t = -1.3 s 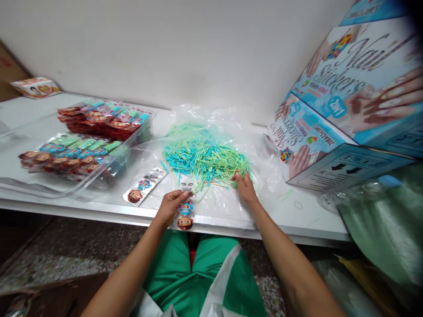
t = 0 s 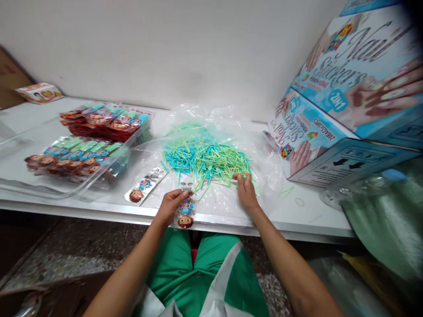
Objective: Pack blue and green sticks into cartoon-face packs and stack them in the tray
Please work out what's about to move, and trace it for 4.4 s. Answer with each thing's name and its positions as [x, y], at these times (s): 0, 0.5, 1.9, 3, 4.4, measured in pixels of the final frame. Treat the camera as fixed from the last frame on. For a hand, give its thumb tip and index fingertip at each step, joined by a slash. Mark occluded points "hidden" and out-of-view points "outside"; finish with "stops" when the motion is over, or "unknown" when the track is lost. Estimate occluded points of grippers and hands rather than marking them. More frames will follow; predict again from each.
cartoon-face pack: [186, 207] [185, 208] [194, 214] [204, 216] [197, 237]
bunch of green sticks: [242, 177] [240, 182] [207, 205] [208, 210] [202, 204]
left hand: [188, 194]/[189, 194] [188, 192]/[189, 192] [204, 202]/[207, 206] [209, 218]/[210, 217] [207, 208]/[211, 214]
right hand: [240, 178]/[238, 177] [238, 182]/[235, 184] [218, 208]/[214, 208] [214, 220]/[198, 197] [215, 202]/[214, 203]

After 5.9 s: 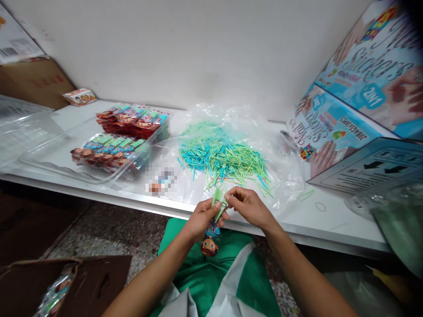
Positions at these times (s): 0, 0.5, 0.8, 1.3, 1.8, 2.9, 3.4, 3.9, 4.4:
cartoon-face pack: [213, 230] [213, 232] [214, 233] [214, 234] [213, 234] [203, 201] [85, 129] hidden hidden
bunch of green sticks: [219, 202] [220, 205] [222, 207] [222, 207] [222, 208] [205, 200] [87, 125] hidden hidden
cartoon-face pack: [162, 181] [162, 181] [162, 181] [162, 181] [162, 181] [162, 181] [162, 181] [162, 181] [168, 174]
left hand: [223, 203]/[227, 209] [225, 206]/[228, 212] [225, 207]/[229, 213] [227, 208]/[231, 214] [226, 208]/[231, 214] [204, 205]/[206, 201] [92, 134]/[79, 125] unknown
right hand: [227, 198]/[226, 202] [225, 197]/[225, 200] [227, 200]/[226, 200] [227, 200]/[224, 200] [225, 197]/[224, 200] [222, 192]/[223, 173] [220, 192]/[219, 179] [221, 191]/[219, 184] [224, 194]/[220, 189]

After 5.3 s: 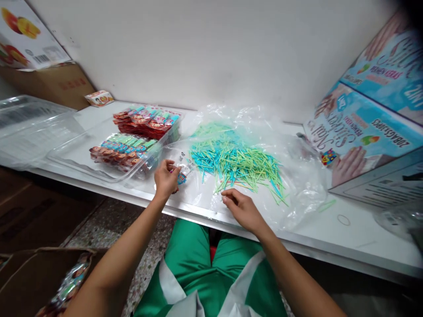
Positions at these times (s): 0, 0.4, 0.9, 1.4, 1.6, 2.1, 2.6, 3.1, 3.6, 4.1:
cartoon-face pack: [180, 174] [191, 184] [212, 205] [208, 200] [207, 200] [207, 200] [208, 201] [210, 204] [216, 212] [213, 214]
bunch of green sticks: hidden hidden hidden hidden [274, 169] [270, 178] [263, 183] [260, 190] [260, 193] [250, 191]
left hand: [179, 168]/[173, 164] [196, 175]/[189, 177] [219, 190]/[219, 190] [212, 189]/[212, 188] [211, 188]/[212, 188] [211, 188]/[212, 187] [211, 189]/[212, 188] [212, 191]/[214, 189] [220, 200]/[223, 198] [221, 203]/[222, 202]
right hand: [227, 199]/[223, 197] [216, 197]/[217, 190] [241, 198]/[240, 202] [267, 172]/[271, 169] [268, 171]/[271, 172] [267, 167]/[265, 171] [261, 183]/[258, 185] [259, 190]/[255, 192] [259, 192]/[256, 193] [248, 195]/[247, 197]

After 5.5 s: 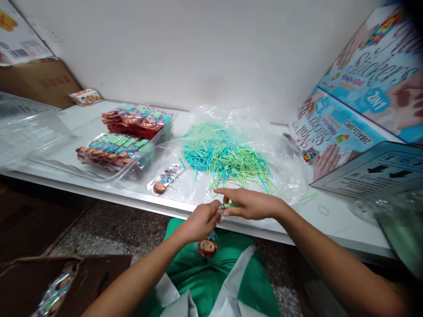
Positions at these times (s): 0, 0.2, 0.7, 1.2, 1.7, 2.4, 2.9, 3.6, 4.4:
cartoon-face pack: [211, 232] [213, 243] [216, 239] [215, 242] [215, 241] stops
bunch of green sticks: [227, 206] [226, 211] [220, 199] [222, 201] [223, 204] stops
left hand: [225, 213]/[223, 218] [231, 216]/[229, 223] [226, 209]/[230, 208] [226, 211]/[230, 212] [227, 213]/[229, 215] [226, 212]/[228, 216] [225, 212]/[229, 215] [224, 213]/[227, 217] [224, 210]/[228, 210]
right hand: [226, 212]/[214, 193] [220, 191]/[214, 186] [227, 198]/[225, 200] [230, 201]/[229, 203] [228, 199]/[226, 202] [227, 201]/[225, 203] [227, 201]/[227, 204] [226, 199]/[222, 198] [227, 200]/[224, 197]

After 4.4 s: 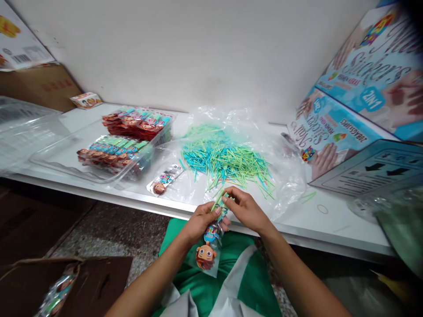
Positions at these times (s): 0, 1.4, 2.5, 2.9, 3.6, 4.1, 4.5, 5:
cartoon-face pack: [211, 238] [207, 227] [207, 204] [207, 200] hidden hidden [99, 147] hidden
bunch of green sticks: [219, 203] [213, 194] [207, 204] [208, 200] hidden hidden [105, 139] hidden
left hand: [222, 209]/[226, 209] [218, 210]/[217, 205] [213, 214]/[211, 190] [207, 208]/[209, 205] unknown
right hand: [225, 199]/[222, 196] [223, 184]/[222, 172] [225, 200]/[221, 200] [225, 194]/[222, 194] [225, 194]/[224, 193] [219, 190]/[218, 191] [217, 191]/[217, 192] [219, 195]/[216, 195]

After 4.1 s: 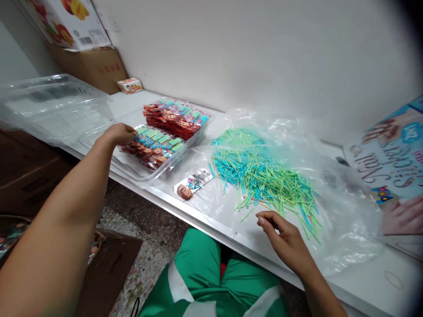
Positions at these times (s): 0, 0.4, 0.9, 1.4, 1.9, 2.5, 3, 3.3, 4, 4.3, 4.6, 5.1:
cartoon-face pack: [194, 184] [194, 184] [197, 181] [200, 184] [246, 239] [236, 223] [234, 223] [233, 224] [238, 228] [245, 240] [248, 242] [250, 242]
bunch of green sticks: hidden hidden hidden hidden hidden hidden [307, 214] [310, 205] [289, 214] [290, 216] [293, 216] [282, 219]
right hand: [262, 221]/[258, 219] [259, 221]/[256, 220] [263, 229]/[257, 226] [271, 235]/[266, 228] [254, 239]/[251, 244] [306, 204]/[311, 207] [305, 208]/[309, 212] [312, 200]/[309, 205] [285, 216]/[280, 216] [286, 217]/[278, 215] [289, 217]/[282, 211] [281, 221]/[274, 221]

